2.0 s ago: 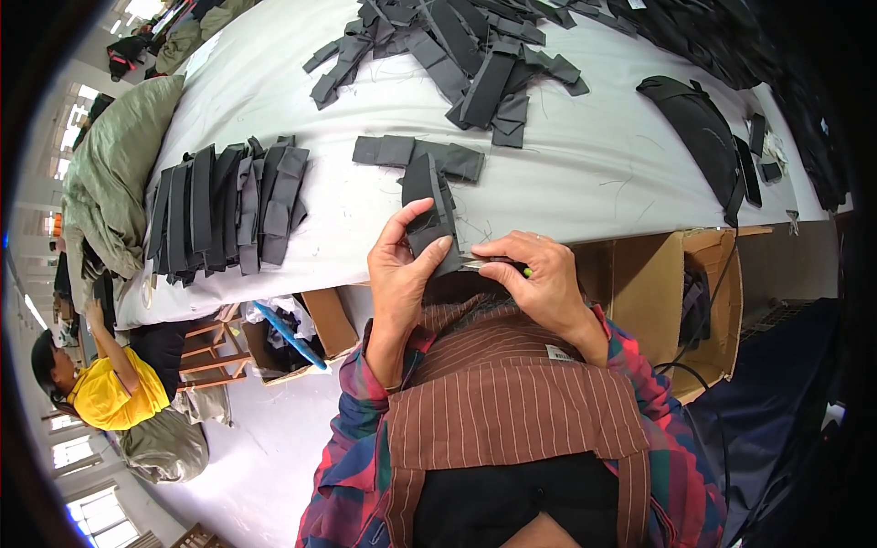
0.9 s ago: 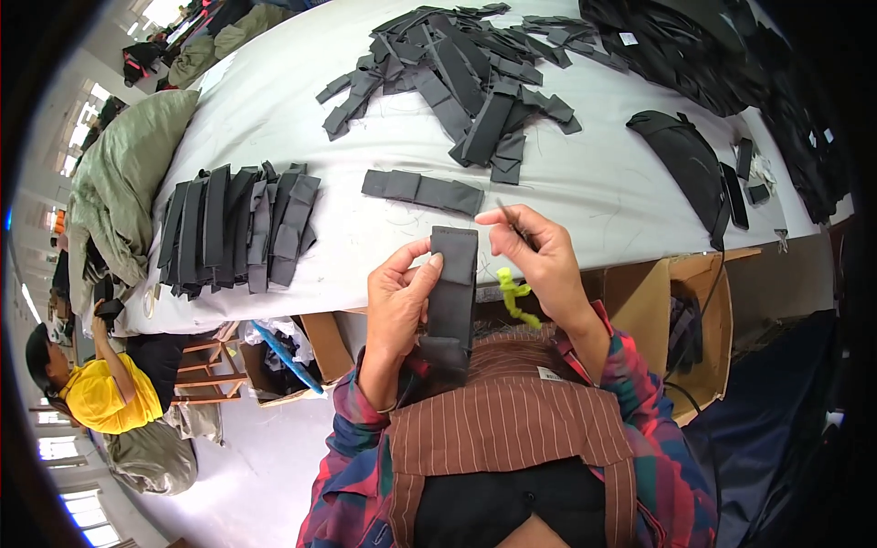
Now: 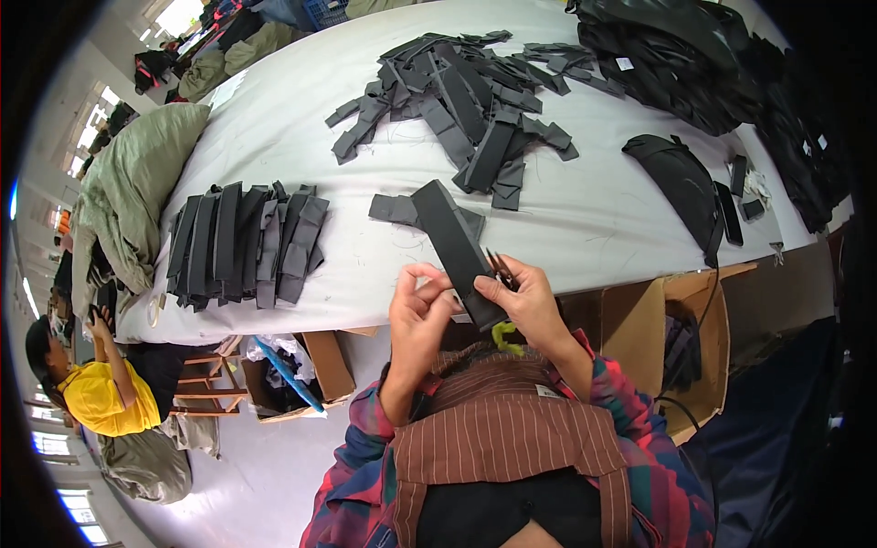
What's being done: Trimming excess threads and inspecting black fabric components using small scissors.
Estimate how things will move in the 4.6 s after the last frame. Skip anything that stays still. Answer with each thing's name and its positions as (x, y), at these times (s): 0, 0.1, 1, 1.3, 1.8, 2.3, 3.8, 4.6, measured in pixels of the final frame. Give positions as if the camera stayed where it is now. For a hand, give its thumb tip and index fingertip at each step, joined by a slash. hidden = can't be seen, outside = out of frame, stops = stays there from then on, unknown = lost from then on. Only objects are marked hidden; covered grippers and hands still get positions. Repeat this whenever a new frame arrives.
black fabric strap piece: (456, 253) (459, 255) (449, 294) (451, 295) (459, 302) (466, 313) (450, 324) (455, 320)
small thread snips with yellow-green tie: (503, 273) (504, 279) (480, 262) (482, 264) (474, 274) (482, 260) (484, 317) (489, 304)
left hand: (450, 293)/(437, 267) (440, 278)/(427, 255) (441, 281)/(428, 250) (442, 282)/(429, 251) (452, 288)/(436, 253) (461, 299)/(445, 258) (442, 300)/(436, 289) (454, 309)/(445, 289)
right hand: (477, 280)/(470, 272) (476, 287)/(470, 278) (485, 268)/(479, 248) (485, 272)/(481, 255) (476, 281)/(477, 267) (480, 267)/(483, 252) (477, 329)/(481, 312) (485, 303)/(486, 294)

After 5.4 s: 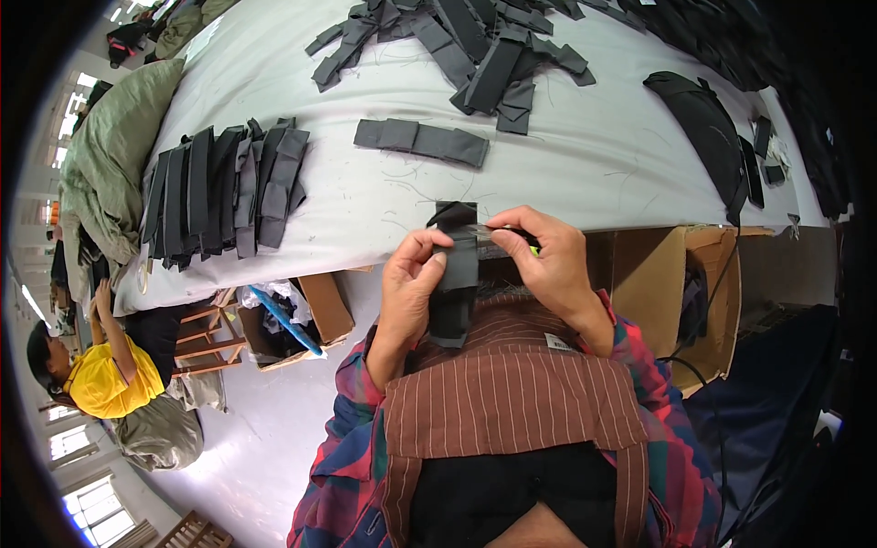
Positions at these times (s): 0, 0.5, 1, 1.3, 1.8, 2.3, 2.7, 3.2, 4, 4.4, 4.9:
black fabric strap piece: (455, 271) (453, 266) (455, 263) (452, 261) (451, 259) (465, 258) (480, 242) (466, 238) (460, 245) (462, 246) (466, 251)
small thread snips with yellow-green tie: (504, 233) (503, 248) (499, 249) (488, 251) (490, 251) (494, 228) (534, 180) (505, 249) (498, 206) stops
left hand: (447, 253)/(440, 233) (451, 265)/(434, 251) (455, 268)/(443, 235) (454, 267)/(443, 229) (455, 267)/(443, 229) (477, 280)/(461, 228) (476, 299)/(438, 214) (451, 221)/(465, 223) (437, 224)/(450, 232) (440, 227)/(450, 230) (457, 229)/(456, 230)
right hand: (494, 235)/(496, 227) (499, 246)/(498, 240) (493, 247)/(499, 242) (490, 252)/(498, 246) (490, 251)/(498, 245) (481, 227)/(485, 208) (499, 191)/(507, 194) (503, 232)/(491, 222) (496, 218)/(498, 197) stops

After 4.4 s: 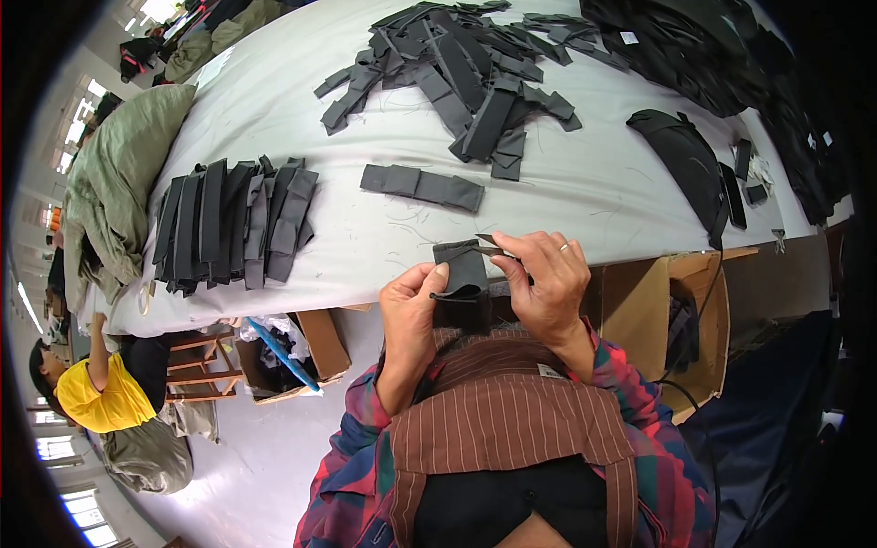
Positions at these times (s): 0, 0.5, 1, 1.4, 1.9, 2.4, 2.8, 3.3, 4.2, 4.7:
black fabric strap piece: (462, 282) (465, 287) (467, 293) (466, 294) (462, 301) (464, 302) (464, 308) (462, 309) (403, 199) (414, 224)
small thread snips with yellow-green tie: (497, 247) (493, 250) (488, 252) (504, 251) (477, 267) (480, 256) (478, 269) (474, 269) (515, 240) (464, 274)
left hand: (443, 264)/(451, 268) (458, 267)/(456, 268) (458, 267)/(457, 271) (457, 269)/(455, 273) (460, 276)/(454, 281) (463, 282)/(457, 284) (465, 289)/(457, 292) (465, 290)/(457, 293) (411, 273)/(404, 266) (424, 268)/(412, 268)
right hand: (498, 257)/(501, 237) (493, 261)/(496, 241) (493, 262)/(495, 243) (501, 254)/(505, 240) (489, 267)/(487, 256) (495, 264)/(489, 251) (502, 271)/(488, 261) (499, 273)/(487, 267) (506, 252)/(509, 235) (469, 283)/(466, 265)

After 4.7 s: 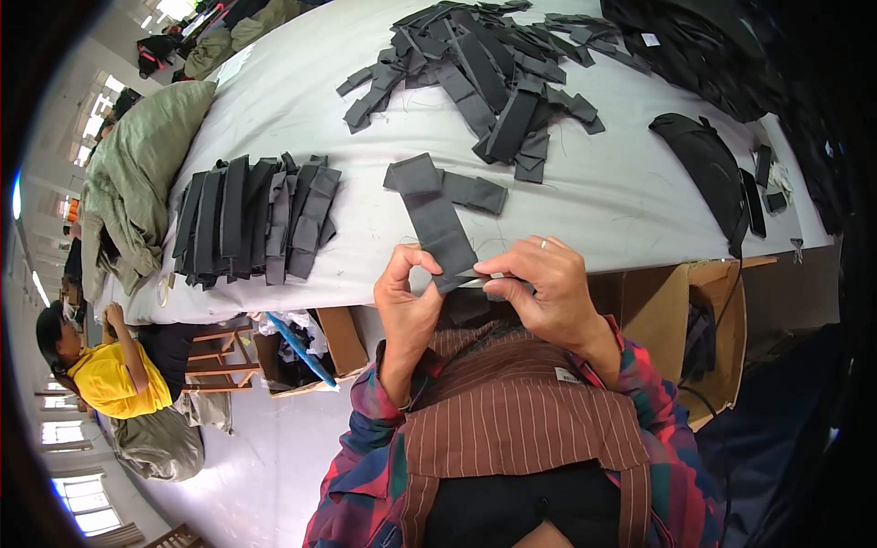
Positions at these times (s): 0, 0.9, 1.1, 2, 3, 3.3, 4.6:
black fabric strap piece: (436, 226) (447, 244) (447, 244) (449, 249) (463, 249) (463, 246) (405, 220)
small thread snips with yellow-green tie: (485, 278) (510, 278) (512, 278) (506, 285) (504, 294) (511, 266) (528, 257)
left hand: (445, 271)/(433, 270) (450, 279)/(430, 275) (449, 279)/(431, 274) (452, 280)/(431, 276) (465, 281)/(448, 258) (465, 282)/(448, 258) (438, 283)/(425, 273)
right hand: (490, 287)/(487, 269) (504, 286)/(506, 273) (503, 285)/(508, 271) (508, 288)/(510, 276) (499, 300)/(495, 283) (509, 272)/(509, 259) (509, 266)/(510, 257)

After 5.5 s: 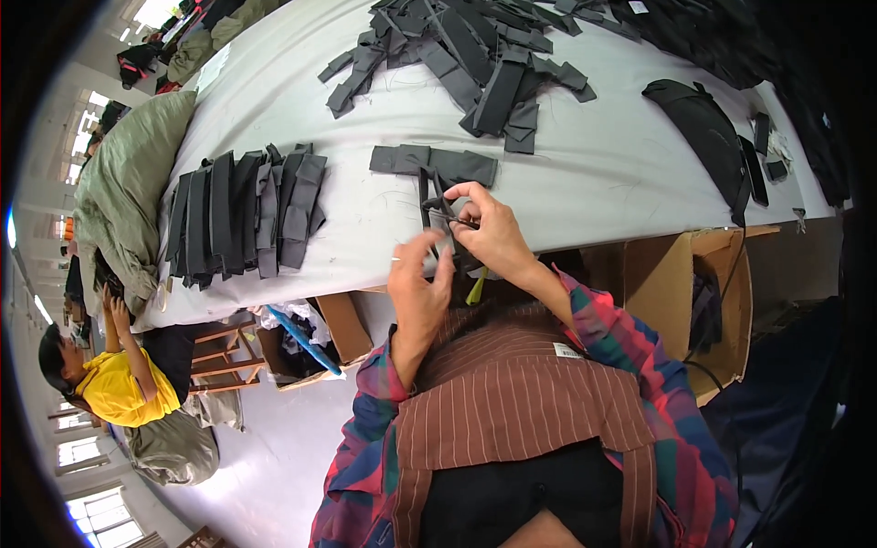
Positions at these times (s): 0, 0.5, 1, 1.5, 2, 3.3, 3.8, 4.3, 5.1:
black fabric strap piece: (437, 219) (443, 221) (434, 234) (456, 229) (457, 229) (456, 229) (454, 227) (445, 239) (341, 282)
small thread snips with yellow-green tie: (462, 222) (475, 250) (477, 241) (526, 231) (506, 247) (500, 246) (486, 254) (488, 250) (452, 284)
left hand: (447, 254)/(433, 226) (452, 228)/(433, 207) (438, 230)/(427, 212) (461, 228)/(450, 208) (464, 232)/(451, 208) (463, 233)/(451, 209) (462, 233)/(451, 211) (447, 245)/(436, 217) (311, 282)/(326, 224)
right hand: (456, 226)/(452, 200) (460, 250)/(459, 213) (474, 245)/(467, 216) (515, 236)/(514, 235) (515, 251)/(514, 242) (512, 249)/(510, 244) (488, 255)/(495, 252) (497, 250)/(496, 244) (462, 280)/(441, 281)

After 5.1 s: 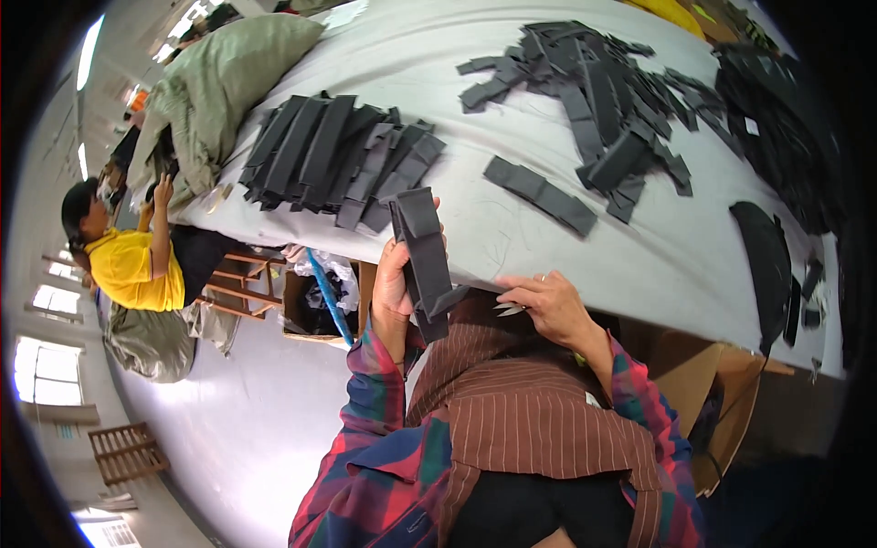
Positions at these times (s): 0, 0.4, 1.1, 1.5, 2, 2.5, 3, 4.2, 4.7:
black fabric strap piece: (425, 260) (418, 270) (452, 274) (353, 145) (305, 122) (288, 133) (269, 102) (503, 188) (528, 213)
small thread snips with yellow-green tie: (514, 306) (508, 249) (548, 244) (607, 253) (610, 266) (606, 262) (604, 261) (515, 292) (533, 243)
left hand: (401, 247)/(430, 201) (417, 252)/(403, 215) (452, 285)/(449, 243) (347, 163)/(355, 123) (325, 113)/(302, 110) (292, 158)/(274, 141) (266, 135)/(253, 130) (488, 232)/(513, 230) (521, 261)/(527, 248)
right hand: (524, 305)/(506, 298) (505, 251)/(501, 232) (536, 249)/(534, 232) (599, 249)/(602, 235) (599, 266)/(604, 250) (597, 264)/(602, 248) (596, 263)/(601, 247) (512, 292)/(506, 271) (539, 254)/(543, 238)

